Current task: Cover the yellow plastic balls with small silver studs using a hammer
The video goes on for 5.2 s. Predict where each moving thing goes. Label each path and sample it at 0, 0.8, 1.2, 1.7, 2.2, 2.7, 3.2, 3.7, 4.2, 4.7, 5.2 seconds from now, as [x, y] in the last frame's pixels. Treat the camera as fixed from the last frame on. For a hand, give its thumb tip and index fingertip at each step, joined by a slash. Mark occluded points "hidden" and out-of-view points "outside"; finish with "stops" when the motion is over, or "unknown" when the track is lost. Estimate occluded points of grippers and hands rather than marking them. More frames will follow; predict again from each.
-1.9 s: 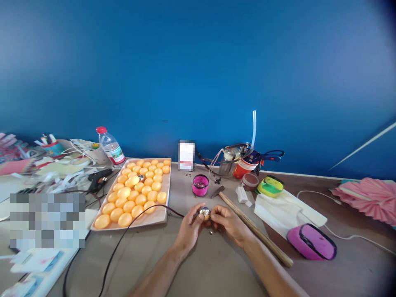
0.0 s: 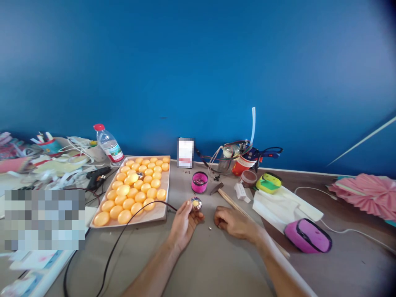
yellow ball partly covered with silver studs: [196, 204] [199, 206] [201, 208] [202, 208] [202, 210] [197, 205] [195, 202] [195, 203] [198, 205] [201, 208] [201, 207]
small silver stud: [218, 227] [210, 207] [207, 208] [207, 209] hidden hidden hidden hidden hidden hidden hidden
small silver stud: [210, 229] [210, 229] [210, 229] [210, 229] [210, 229] [210, 229] [210, 229] [209, 229] [209, 208] [206, 209] hidden
left hand: [193, 201]/[195, 204] [197, 204]/[198, 201] [200, 206]/[201, 201] [201, 208]/[202, 203] [202, 210]/[202, 204] [195, 203]/[197, 200] [192, 201]/[192, 198] [192, 202]/[193, 199] [197, 204]/[198, 200] [201, 208]/[201, 202] [201, 208]/[201, 202]
right hand: [222, 225]/[218, 228] [211, 207]/[211, 208] [208, 209]/[208, 211] [208, 209]/[209, 213] [207, 210]/[211, 213] [214, 206]/[212, 204] [213, 226]/[211, 230] [212, 226]/[210, 229] [210, 209]/[210, 209] [207, 211]/[207, 212] [207, 210]/[207, 213]

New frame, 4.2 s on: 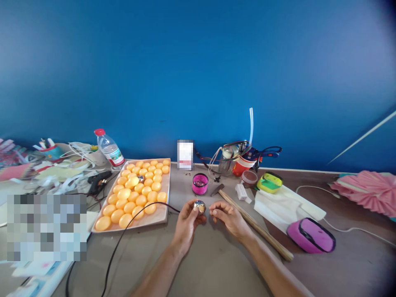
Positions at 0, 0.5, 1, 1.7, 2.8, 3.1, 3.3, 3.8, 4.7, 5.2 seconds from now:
right hand: [211, 210]/[211, 211] [209, 212]/[208, 213] [208, 211]/[209, 215] [209, 212]/[211, 215] [212, 213]/[208, 214] [211, 213]/[208, 215] [211, 212]/[207, 215] [211, 217]/[204, 215] [210, 215]/[206, 219] [209, 216]/[205, 220]

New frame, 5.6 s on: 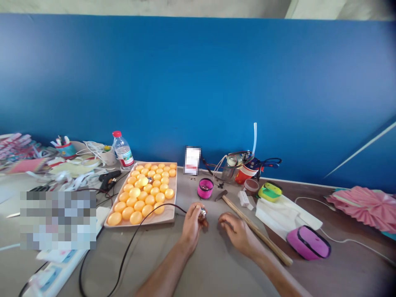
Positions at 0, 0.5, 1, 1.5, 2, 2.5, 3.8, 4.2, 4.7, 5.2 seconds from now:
round magenta container: [205, 188] [205, 188] [205, 188] [205, 188] [205, 188] [205, 188] [205, 189] [203, 192] [202, 195] [203, 197]
oval purple container with black rim: [308, 243] [302, 241] [267, 226] [235, 213] [267, 207] [250, 203] stops
pile of small silver studs: [205, 188] [205, 188] [205, 188] [205, 188] [205, 188] [205, 188] [205, 189] [203, 192] [202, 195] [202, 198]
left hand: [201, 206]/[203, 208] [202, 206]/[205, 210] [202, 206]/[205, 211] [202, 205]/[204, 209] [204, 207]/[206, 212] [207, 208]/[209, 214] [198, 204]/[200, 206] [197, 203]/[192, 195] [198, 204]/[193, 196] [198, 204]/[195, 195]
right hand: [224, 223]/[220, 226] [294, 240]/[293, 227] unknown

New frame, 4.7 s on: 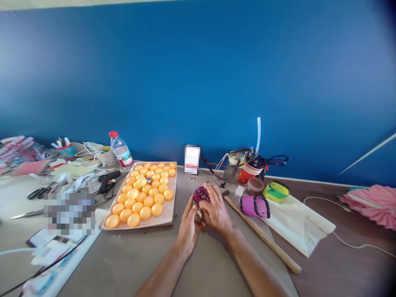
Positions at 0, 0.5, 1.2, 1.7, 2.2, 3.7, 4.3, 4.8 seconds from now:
round magenta container: [202, 196] [202, 198] [204, 199] [204, 199] [203, 198] [205, 194] [206, 192] [209, 191]
pile of small silver studs: [202, 196] [202, 199] [204, 201] [203, 203] [201, 205] [200, 207] [201, 206] [203, 204]
right hand: [203, 206]/[200, 207] [209, 199]/[206, 190] [210, 193]/[209, 190] [208, 194]/[207, 190] [207, 196]/[208, 187] [205, 199]/[211, 184] [206, 199]/[212, 184] [208, 197]/[216, 184]

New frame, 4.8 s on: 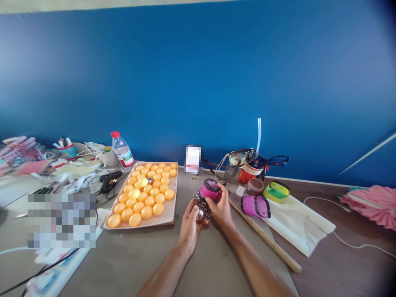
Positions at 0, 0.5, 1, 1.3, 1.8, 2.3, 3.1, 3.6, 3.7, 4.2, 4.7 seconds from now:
round magenta container: [210, 191] [217, 188] [218, 187] [221, 187] [221, 187] [221, 187] [217, 188] [237, 222] [237, 222] [238, 210] [231, 208]
left hand: [199, 206]/[195, 198] [199, 205]/[195, 198] [197, 204]/[194, 197] stops
right hand: [209, 197]/[217, 184] [217, 191]/[227, 182] [216, 191]/[227, 181] [219, 190]/[231, 180] [219, 191]/[230, 180] [218, 191]/[230, 180] [215, 190]/[226, 178] [236, 223]/[239, 205] [236, 223]/[238, 205] [237, 209]/[244, 194] [228, 217]/[226, 196]

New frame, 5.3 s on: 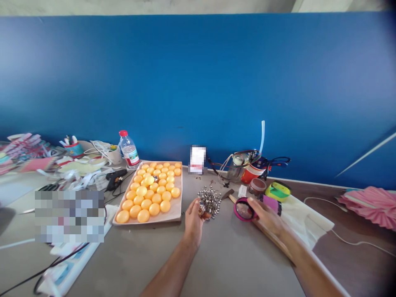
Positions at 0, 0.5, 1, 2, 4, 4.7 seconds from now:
round magenta container: [244, 210] [256, 208] [267, 205] [209, 174] [279, 227] [279, 227]
oval purple container with black rim: [272, 205] [264, 204] [259, 203] [216, 181] [312, 239] [312, 239]

